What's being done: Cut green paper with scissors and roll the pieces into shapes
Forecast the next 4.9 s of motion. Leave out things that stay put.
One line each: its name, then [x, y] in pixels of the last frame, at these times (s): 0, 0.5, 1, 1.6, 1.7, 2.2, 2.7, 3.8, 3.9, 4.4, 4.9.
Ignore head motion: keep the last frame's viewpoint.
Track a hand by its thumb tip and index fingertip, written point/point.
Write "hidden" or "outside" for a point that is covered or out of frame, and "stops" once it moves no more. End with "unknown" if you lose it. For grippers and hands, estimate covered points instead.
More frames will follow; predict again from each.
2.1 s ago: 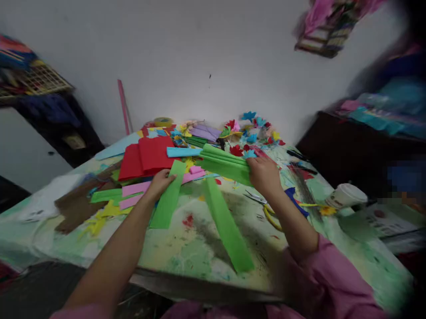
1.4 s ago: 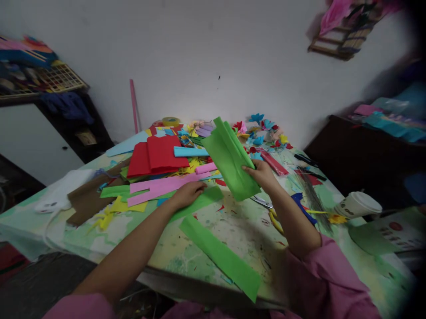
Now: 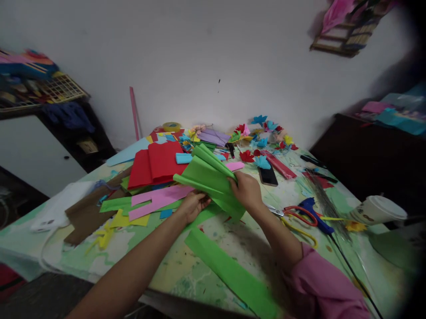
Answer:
folded stack of green paper: [213, 179] [212, 165] [223, 154] [228, 160] stops
green paper strip: [205, 216] [205, 216] [205, 216] [205, 216] [205, 216] [205, 216] [205, 216] [205, 216] [205, 216] [216, 210] [225, 210]
green paper strip: [232, 272] [232, 272] [232, 272] [232, 272] [232, 272] [232, 272] [239, 280] [271, 204] stops
narrow creased green paper strip: [196, 185] [204, 193] [205, 190] [211, 191] [217, 198] [210, 194] [194, 184] [249, 201] stops
left hand: [209, 194]/[208, 190] [207, 191]/[209, 188] [208, 197]/[210, 187] [217, 196]/[215, 193] [218, 198]/[216, 196] [211, 189]/[208, 190] [199, 182]/[198, 182] [226, 202]/[227, 196] [221, 207]/[221, 200] [219, 209]/[215, 211] [225, 205]/[226, 202]
right hand: [230, 179]/[234, 180] [227, 163]/[231, 165] [231, 154]/[234, 154] [208, 200]/[215, 194] [214, 204]/[219, 206] [228, 207]/[230, 211] [222, 261]/[227, 256] [223, 247]/[219, 221] [222, 255]/[219, 224] [247, 215]/[246, 203] [247, 217]/[243, 213]

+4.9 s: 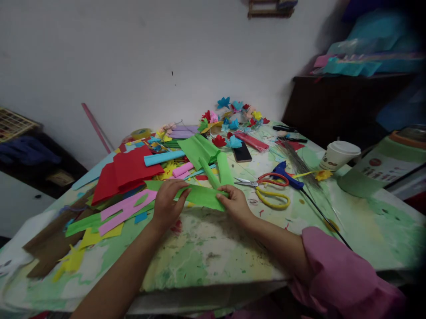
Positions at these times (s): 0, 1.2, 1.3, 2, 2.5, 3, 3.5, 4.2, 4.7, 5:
green paper strip: [200, 197] [201, 193] [202, 193] [208, 185] [208, 185] [205, 185] [204, 185] [198, 183] stops
left hand: [189, 190]/[190, 187] [205, 198]/[207, 191] [207, 198]/[208, 192] [209, 199]/[213, 197] [215, 203]/[218, 201] [212, 200]/[216, 200] [214, 201]/[217, 200] [215, 205]/[217, 205] [216, 203]/[218, 206] [215, 203]/[215, 213]
right hand: [217, 195]/[215, 193] [210, 210]/[203, 211] [208, 210]/[204, 212] [212, 201]/[223, 209] [213, 198]/[223, 208] [212, 202]/[219, 201] [214, 199]/[220, 206] [215, 198]/[220, 205] [217, 197]/[218, 191] [212, 201]/[214, 200]

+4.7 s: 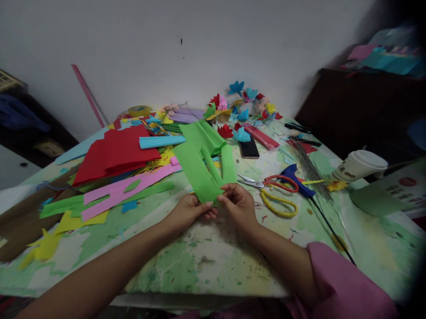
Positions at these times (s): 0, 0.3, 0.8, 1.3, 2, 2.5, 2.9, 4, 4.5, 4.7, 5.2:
green paper strip: [198, 174] [197, 174] [208, 174] [209, 171] [204, 184] [211, 193] [221, 184] [204, 181] [202, 182] [200, 181] [198, 179]
scissors with yellow and red handles: [268, 189] [268, 189] [268, 189] [268, 189] [268, 189] [268, 189] [268, 189] [268, 189] [267, 188] [267, 187] [275, 200]
left hand: [217, 204]/[219, 207] [217, 204]/[215, 214] [216, 204]/[213, 210] [213, 203]/[207, 213] [210, 197]/[213, 199] [215, 204]/[216, 204] [219, 218]/[216, 217] [203, 194]/[203, 189] [200, 192]/[200, 190] stops
right hand: [219, 197]/[221, 189] [213, 201]/[214, 199] [214, 199]/[223, 212] [219, 194]/[224, 209] [213, 203]/[225, 214] [212, 202]/[219, 205] [220, 193]/[227, 200] [256, 189]/[254, 179] [276, 197]/[269, 185] [279, 200]/[271, 187] [277, 205]/[286, 202]

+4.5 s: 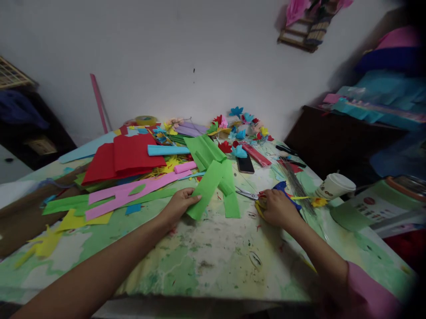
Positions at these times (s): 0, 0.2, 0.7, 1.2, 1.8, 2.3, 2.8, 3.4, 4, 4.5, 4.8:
green paper strip: [206, 190] [205, 188] [203, 187] [203, 185] [199, 174] [208, 184] [209, 185] [208, 186] [206, 186] [205, 186] [210, 187]
scissors with yellow and red handles: [262, 199] [261, 198] [268, 211] [246, 194] [231, 203] [225, 208] stops
left hand: [205, 198]/[203, 197] [205, 196]/[203, 196] [203, 196]/[202, 196] [202, 197]/[201, 193] [197, 188]/[197, 186] [202, 197]/[202, 198] [202, 199]/[201, 199] [202, 198]/[201, 199] [203, 197]/[201, 198] [202, 195]/[201, 198] [203, 200]/[201, 202]
right hand: [269, 208]/[263, 198] [271, 212]/[265, 199] [270, 216]/[277, 214] [247, 204]/[248, 185] [229, 214]/[229, 192] [223, 223]/[221, 201] [223, 223]/[221, 203] [224, 220]/[221, 202] [225, 221]/[221, 208] [225, 221]/[222, 211] [224, 223]/[220, 208]

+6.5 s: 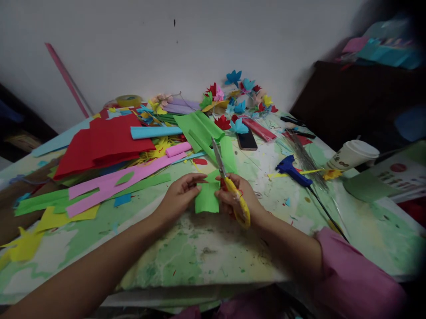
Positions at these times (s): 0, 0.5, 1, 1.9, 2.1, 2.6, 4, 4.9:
scissors with yellow and red handles: [227, 182] [228, 184] [229, 196] [229, 195] [228, 195] [228, 194] [232, 204] [230, 200]
small green paper piece: [207, 198] [199, 185] [183, 175] [184, 179] [184, 179] [184, 178] [187, 191] [186, 183]
left hand: [204, 188]/[207, 178] [205, 182]/[207, 182] [185, 168]/[189, 170] [188, 171]/[189, 172] [188, 171]/[190, 171] [188, 170]/[190, 171] [196, 196]/[190, 199] [185, 170]/[184, 180]
right hand: [215, 193]/[218, 179] [219, 190]/[215, 190] [230, 191]/[214, 205] [227, 192]/[215, 204] [226, 194]/[215, 205] [226, 193]/[216, 205] [244, 200]/[221, 219] [234, 198]/[218, 211]

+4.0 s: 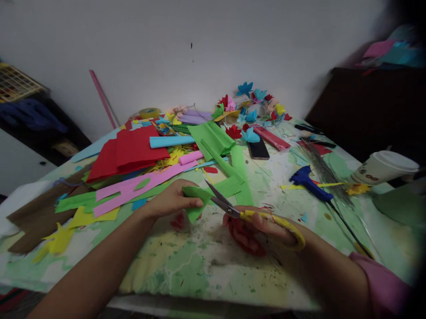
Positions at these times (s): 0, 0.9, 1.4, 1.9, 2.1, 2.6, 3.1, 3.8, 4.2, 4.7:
small green paper piece: [197, 200] [197, 191] [199, 195] [201, 196] [202, 197] [205, 194] [204, 201] stops
left hand: [206, 205]/[200, 208] [196, 179]/[195, 188] [201, 183]/[193, 194] unknown
right hand: [254, 214]/[230, 231] [243, 210]/[227, 222] [250, 208]/[227, 224] [253, 210]/[225, 227] [254, 211]/[226, 228] [255, 209]/[227, 223] [254, 212]/[224, 225] [251, 211]/[225, 224] [250, 216]/[226, 227] [247, 214]/[224, 224]

